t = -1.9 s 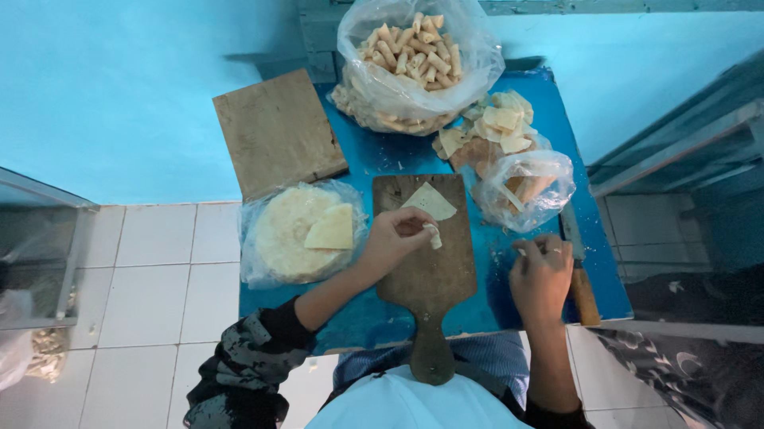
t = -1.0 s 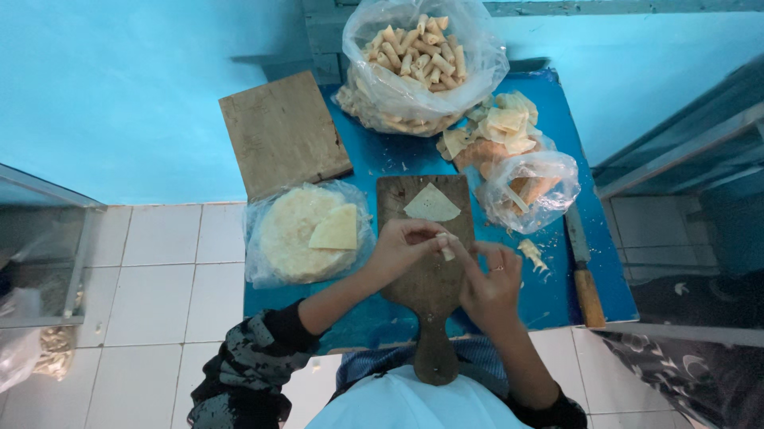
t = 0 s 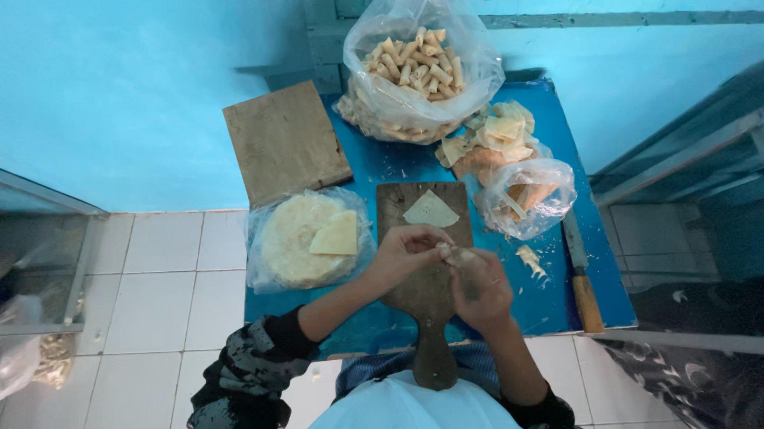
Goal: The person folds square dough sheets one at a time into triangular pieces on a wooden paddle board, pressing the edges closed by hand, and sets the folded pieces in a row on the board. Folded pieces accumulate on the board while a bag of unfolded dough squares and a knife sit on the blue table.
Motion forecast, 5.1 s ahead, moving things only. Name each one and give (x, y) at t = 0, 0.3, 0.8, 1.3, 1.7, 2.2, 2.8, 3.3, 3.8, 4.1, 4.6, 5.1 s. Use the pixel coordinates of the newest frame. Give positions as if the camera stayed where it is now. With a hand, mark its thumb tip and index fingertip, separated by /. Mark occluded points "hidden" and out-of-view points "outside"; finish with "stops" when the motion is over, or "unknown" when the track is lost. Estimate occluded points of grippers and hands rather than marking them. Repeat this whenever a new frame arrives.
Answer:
small crumpled dough piece: (451, 254) (453, 256) (466, 233) hidden hidden hidden hidden hidden hidden hidden hidden hidden
white plastic spoon: (513, 204) (513, 204) hidden hidden hidden hidden hidden (534, 193) (470, 211) (452, 204) (447, 213) hidden
left hand: (443, 252)/(450, 244) (444, 252)/(450, 243) (424, 208)/(433, 203) (428, 222)/(426, 209) (420, 229)/(414, 209) (417, 230)/(412, 204) (425, 229)/(419, 204) (417, 225)/(408, 199) (409, 210)/(412, 196) (411, 198)/(410, 182) (418, 199)/(415, 185) (427, 201)/(427, 186)
right hand: (452, 269)/(461, 253) (455, 266)/(496, 231) (477, 232)/(473, 177) (507, 158)/(518, 123) (509, 207)/(516, 188) (506, 204)/(518, 187) (513, 190)/(534, 177) (567, 194)/(593, 183) (507, 210)/(528, 197) (479, 214)/(487, 210) (468, 242)/(467, 234) (560, 187)/(584, 174)

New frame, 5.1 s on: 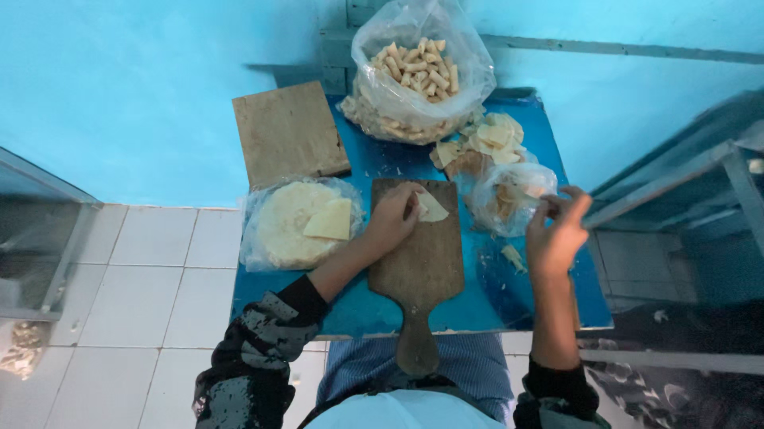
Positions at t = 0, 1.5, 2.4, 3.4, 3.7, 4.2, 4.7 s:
triangular dough sheet: (430, 207) (423, 192) (422, 184) stops
left hand: (419, 209)/(420, 194) (420, 206)/(420, 197) (418, 193)/(417, 190) (414, 188)/(413, 184) (408, 181)/(414, 178) stops
right hand: (545, 202)/(568, 189) (433, 205)/(445, 177) (430, 190)/(433, 170) (424, 189)/(423, 172) (431, 182)/(427, 156) (426, 184)/(425, 167) (426, 181)/(427, 163)

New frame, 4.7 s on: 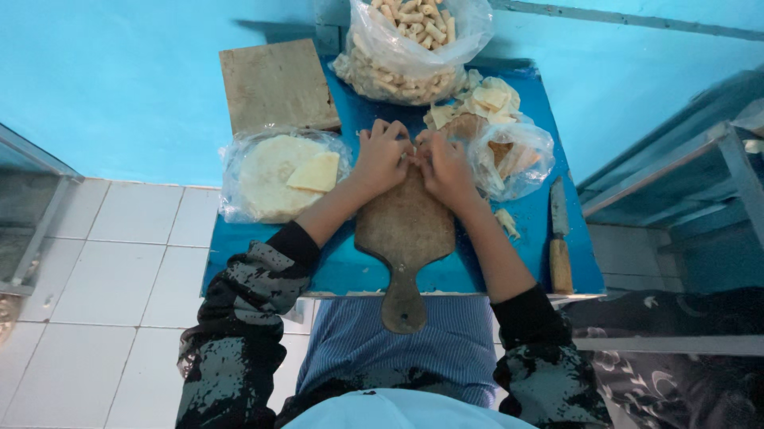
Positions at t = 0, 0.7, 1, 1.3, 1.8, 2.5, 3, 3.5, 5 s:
triangular dough sheet: (414, 154) (416, 150) (416, 145) (422, 137) outside hidden hidden hidden hidden
stack of dough wedges: (316, 174) (316, 174) (316, 174) (316, 174) (333, 172) (404, 140) (405, 151) (405, 155) (380, 146)
left hand: (405, 161)/(407, 158) (407, 152)/(411, 150) (388, 119)/(394, 101) (336, 88)/(337, 76) (338, 172)/(328, 152) (403, 141)/(400, 147) (403, 149)/(392, 143) (406, 148)/(399, 146) (392, 155)/(392, 156)
right hand: (420, 161)/(422, 141) (428, 161)/(422, 139) (432, 159)/(424, 121) (433, 140)/(428, 99) (480, 37)/outside (405, 158)/(435, 122) (418, 151)/(436, 119) (415, 153)/(431, 120) (420, 159)/(427, 131)

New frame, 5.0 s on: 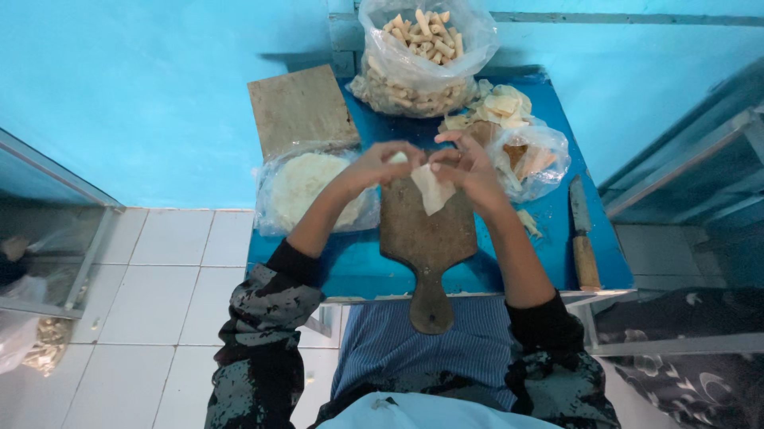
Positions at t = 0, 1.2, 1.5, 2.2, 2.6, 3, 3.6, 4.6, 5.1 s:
stack of dough wedges: (398, 157) (423, 156) (424, 155) (421, 161) (401, 143) (396, 171) (418, 180) hidden hidden
triangular dough sheet: (432, 188) (423, 190) (423, 190) (423, 190) (423, 190) (423, 190) (423, 190) (423, 190) (427, 207)
triangular dough sheet: hidden hidden hidden hidden (430, 155) (447, 174) (438, 178) (426, 180) (429, 186)
left hand: (409, 167)/(409, 168) (415, 161)/(418, 160) (417, 158)/(420, 160) (418, 162)/(419, 159) (388, 146)/(392, 140) (418, 153)/(415, 149) (442, 195)/(433, 179) (412, 174)/(408, 173) (415, 205)/(407, 195)
right hand: (437, 169)/(442, 141) (421, 174)/(440, 149) (431, 167)/(444, 140) (427, 177)/(441, 138) (459, 157)/(470, 132) (460, 158)/(472, 133) (436, 171)/(452, 136) (444, 179)/(442, 150) (451, 188)/(438, 167)

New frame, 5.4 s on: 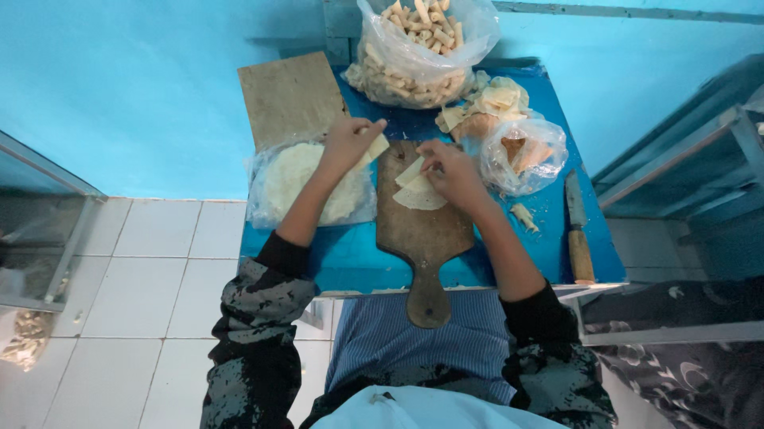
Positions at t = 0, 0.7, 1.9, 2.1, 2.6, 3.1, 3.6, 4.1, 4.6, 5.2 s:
stack of dough wedges: (372, 150) (381, 142) (413, 160) (409, 152) (380, 160) (387, 171) (401, 173) (404, 178) (409, 164) (416, 156)
triangular dough sheet: (415, 178) (420, 182) (420, 182) (420, 182) (420, 182) (420, 182) (422, 190) stops
triangular dough sheet: hidden hidden hidden hidden (443, 146) (419, 156) (420, 176) (423, 176) (420, 182) (420, 182)
left hand: (384, 124)/(372, 133) (379, 117)/(387, 119) (409, 147)/(413, 146) (401, 141)/(406, 144) (380, 118)/(403, 143) (414, 150)/(413, 153) (409, 188)/(405, 183) (416, 194)/(406, 175) (403, 155)/(413, 151) (410, 150)/(414, 147)
right hand: (428, 172)/(422, 151) (434, 163)/(424, 139) (418, 164)/(433, 132) (411, 170)/(429, 136) (455, 145)/(464, 121) (437, 152)/(453, 120) (433, 183)/(436, 148) (426, 191)/(431, 152) (419, 172)/(435, 133) (421, 161)/(440, 131)

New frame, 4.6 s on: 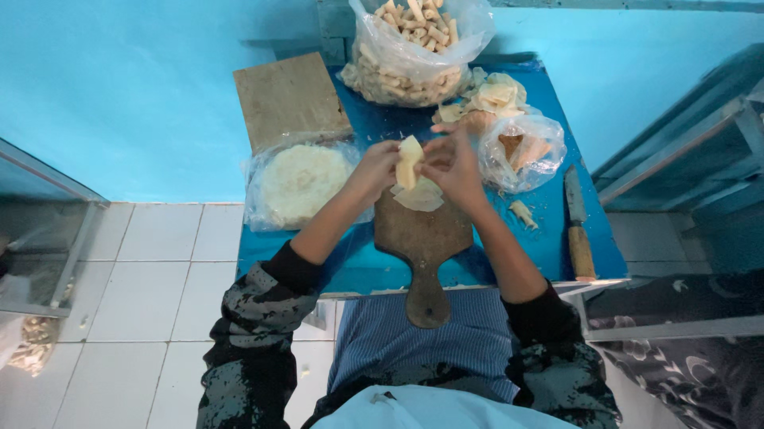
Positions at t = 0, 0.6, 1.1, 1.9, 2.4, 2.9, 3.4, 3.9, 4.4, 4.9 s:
stack of dough wedges: (408, 162) (415, 154) (421, 155) (391, 155) (404, 161) (408, 164) (413, 167) (407, 147) (408, 165) (397, 184)
triangular dough sheet: hidden hidden hidden (436, 142) (423, 165) (421, 178) (420, 186) stops
triangular dough sheet: hidden hidden hidden hidden hidden hidden hidden (438, 155) (427, 162) (425, 174)
left hand: (403, 153)/(412, 150) (409, 148)/(412, 145) (416, 154)/(415, 151) (385, 124)/(414, 166) (419, 179)/(418, 174) (409, 212)/(405, 192) (416, 147)/(416, 162) (407, 146)/(398, 146) (408, 137)/(424, 151) (413, 178)/(411, 178)
right hand: (418, 170)/(434, 131) (420, 159)/(438, 129) (423, 159)/(440, 128) (446, 152)/(455, 136) (434, 174)/(440, 139) (436, 214)/(432, 180) (422, 175)/(428, 138) (452, 153)/(465, 119) (430, 166)/(445, 132) (440, 179)/(443, 151)

